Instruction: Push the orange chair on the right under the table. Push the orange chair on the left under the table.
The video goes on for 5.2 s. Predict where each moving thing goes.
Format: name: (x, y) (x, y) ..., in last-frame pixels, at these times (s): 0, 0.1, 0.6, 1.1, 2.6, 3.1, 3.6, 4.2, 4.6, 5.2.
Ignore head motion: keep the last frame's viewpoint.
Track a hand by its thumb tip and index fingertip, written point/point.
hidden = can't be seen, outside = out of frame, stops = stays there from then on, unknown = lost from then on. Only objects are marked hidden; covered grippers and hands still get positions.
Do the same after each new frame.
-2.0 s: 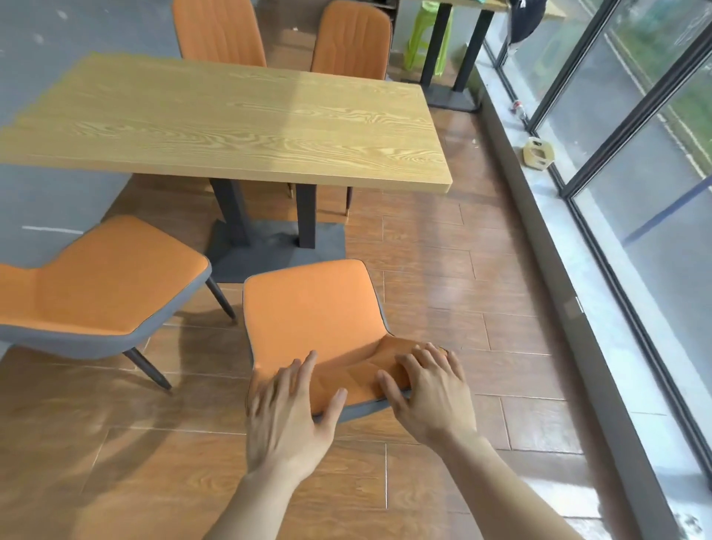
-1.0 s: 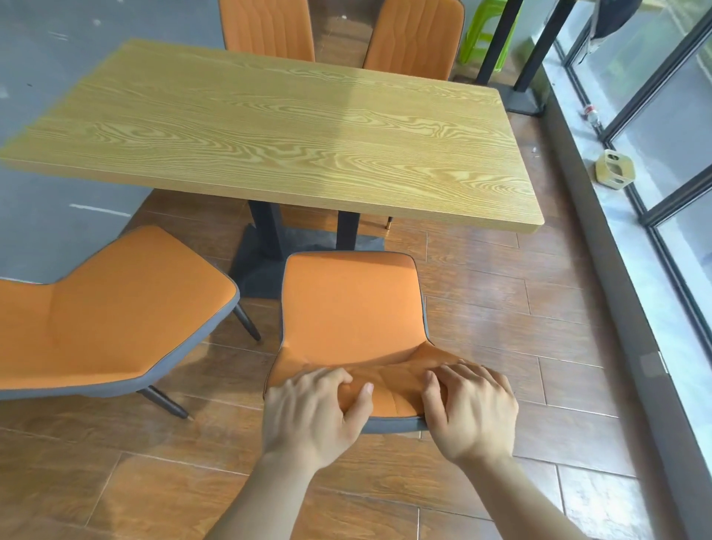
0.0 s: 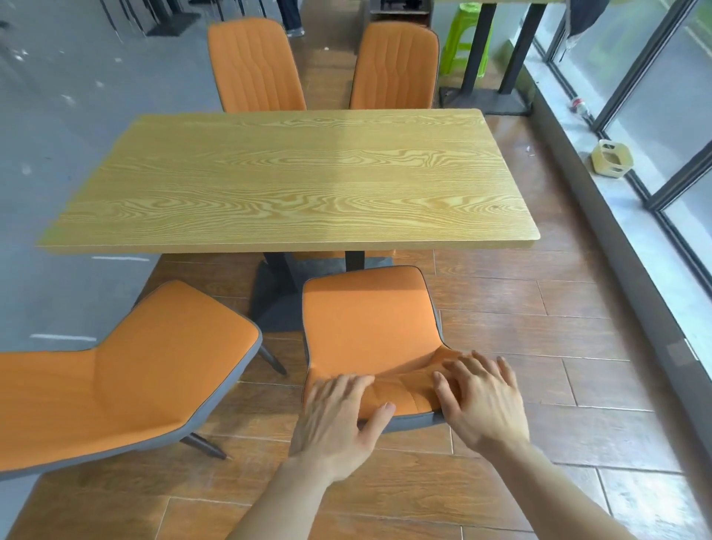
orange chair with grey back: (376, 345) (375, 344) (365, 278) stops
orange chair with grey back: (133, 379) (133, 379) (133, 379) (127, 374) (158, 319) (160, 23) stops
left hand: (389, 403)/(374, 377) (368, 406)/(353, 372) (122, 381)/(141, 340) outside outside/(30, 289) outside outside outside outside outside
right hand: (439, 375)/(445, 376) (429, 374)/(439, 364) (218, 370)/(259, 336) outside (25, 303)/(80, 303) outside outside outside outside outside

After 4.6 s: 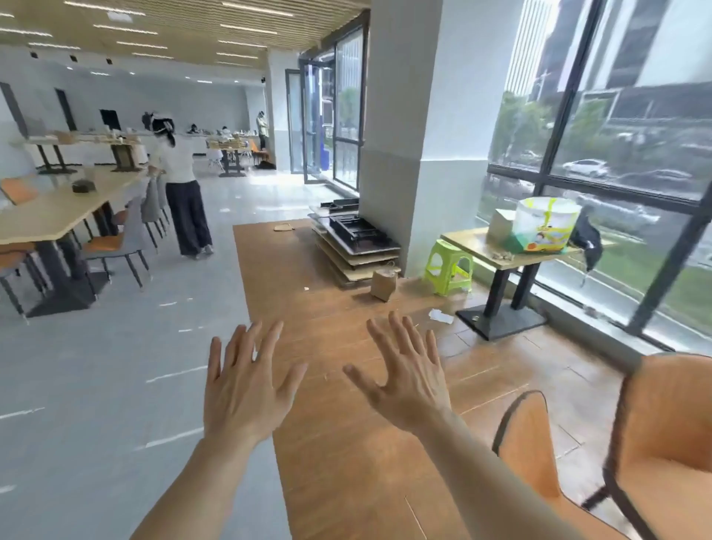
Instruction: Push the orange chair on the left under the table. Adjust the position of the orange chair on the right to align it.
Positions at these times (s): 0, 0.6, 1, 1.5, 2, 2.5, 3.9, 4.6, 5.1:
orange chair with grey back: (540, 468) (540, 468) (540, 468) (540, 468) (560, 487) (579, 520) outside outside outside
orange chair with stained seat: (662, 451) (662, 451) (662, 451) (662, 451) (662, 451) (662, 451) (662, 451) (662, 451) (695, 448)
left hand: (299, 358)/(275, 323) (478, 245)/(472, 232) (596, 274)/(607, 265) (621, 357)/(657, 370) (552, 411)/(568, 434) (575, 428)/(562, 427) (691, 518)/(695, 539) (708, 391)/outside (711, 361)/outside
right hand: (348, 363)/(371, 316) (509, 262)/(534, 253) (631, 294)/(685, 303) (610, 382)/(655, 421) (540, 429)/(535, 464) (557, 455)/(538, 468) outside (686, 424)/(693, 455) (681, 356)/(677, 381)

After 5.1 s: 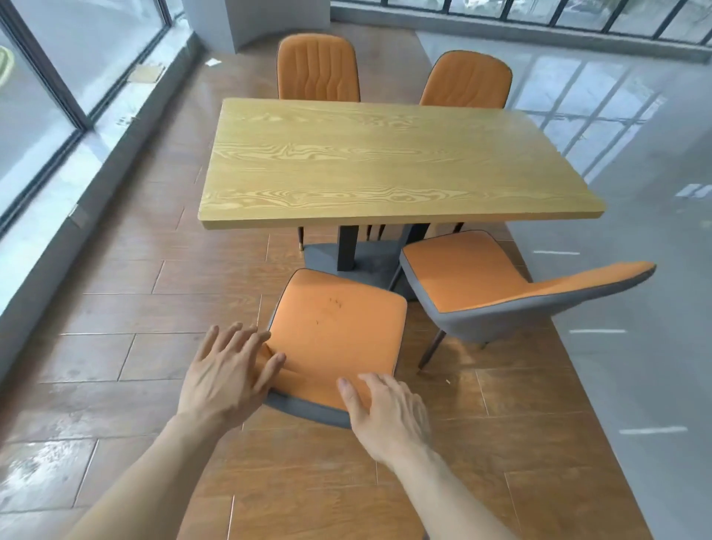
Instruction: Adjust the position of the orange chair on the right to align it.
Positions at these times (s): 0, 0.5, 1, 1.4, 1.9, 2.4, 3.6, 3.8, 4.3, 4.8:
orange chair with grey back: (495, 289) (495, 289) (495, 289) (495, 289) (495, 289) (495, 289) (513, 283) (515, 282) (515, 286) (516, 292)
orange chair with stained seat: (332, 351) (323, 355) (321, 344) (320, 314) (323, 316) (322, 314) (311, 322) stops
left hand: (279, 357)/(266, 345) (268, 376)/(251, 402) (288, 345)/(285, 355) (289, 292)/(286, 304) (298, 294)/(293, 306) (286, 300)/(284, 308) (601, 274)/(574, 288) (601, 275)/(576, 291) (585, 290)/(559, 305) (558, 301)/(532, 314)
right hand: (343, 383)/(358, 375) (344, 378)/(361, 411) (363, 333)/(369, 349) (356, 285)/(363, 305) (363, 286)/(368, 307) (360, 291)/(365, 299) (623, 253)/(607, 273) (624, 254)/(610, 277) (618, 273)/(607, 297) (608, 292)/(600, 325)

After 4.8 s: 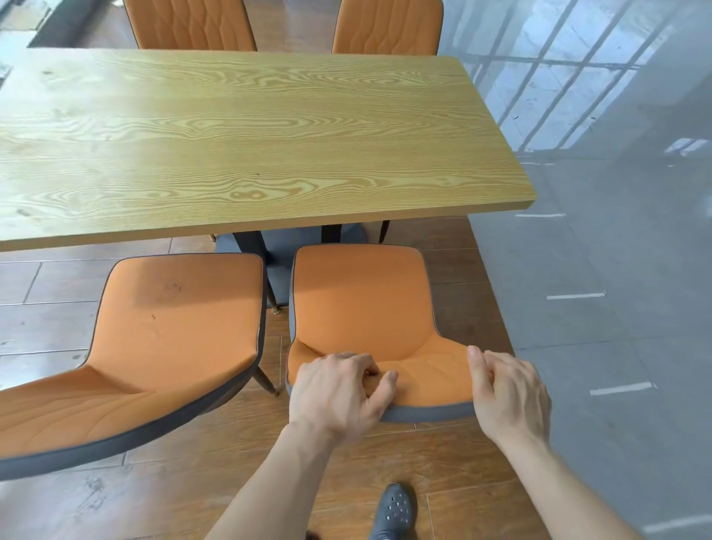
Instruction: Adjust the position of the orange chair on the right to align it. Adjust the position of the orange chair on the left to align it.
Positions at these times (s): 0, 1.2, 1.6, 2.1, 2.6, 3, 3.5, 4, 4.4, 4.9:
orange chair with grey back: (373, 332) (392, 317) stops
left hand: (393, 370)/(374, 376) outside/(711, 165) outside outside outside outside outside outside outside outside
right hand: (477, 348)/(481, 379) outside outside outside outside outside outside outside outside outside

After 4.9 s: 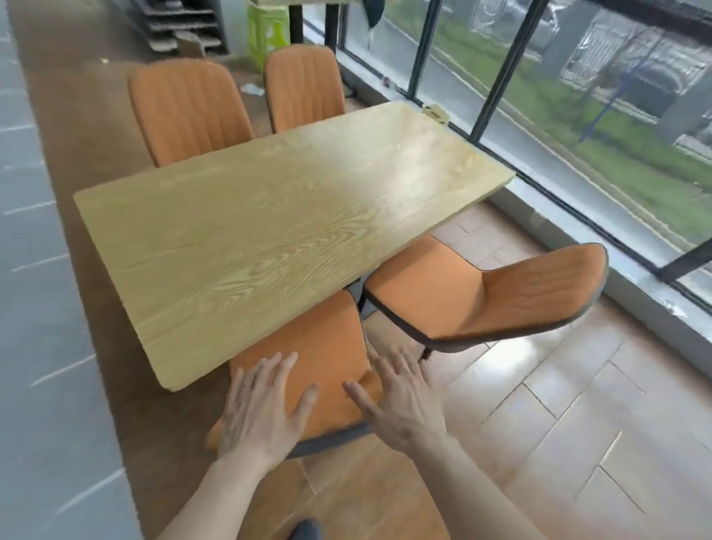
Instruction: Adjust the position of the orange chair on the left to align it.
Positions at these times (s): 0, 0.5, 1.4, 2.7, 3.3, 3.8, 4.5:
orange chair with grey back: (473, 298) (473, 298) (473, 298) (473, 298) (509, 282) (506, 304) (504, 307)
orange chair with grey back: (311, 373) (308, 376) (375, 381) (368, 377) stops
left hand: (312, 385)/(292, 349) (312, 387)/(292, 411) (407, 393)/(394, 434) (596, 262)/(548, 267) (585, 274)/(555, 291) (585, 301)/(550, 316) (582, 305)/(551, 320)
right hand: (347, 379)/(368, 344) (341, 392)/(360, 410) (432, 383)/(444, 389) (580, 238)/(566, 243) (579, 244)/(594, 260) (584, 273)/(595, 296) (579, 277)/(590, 296)

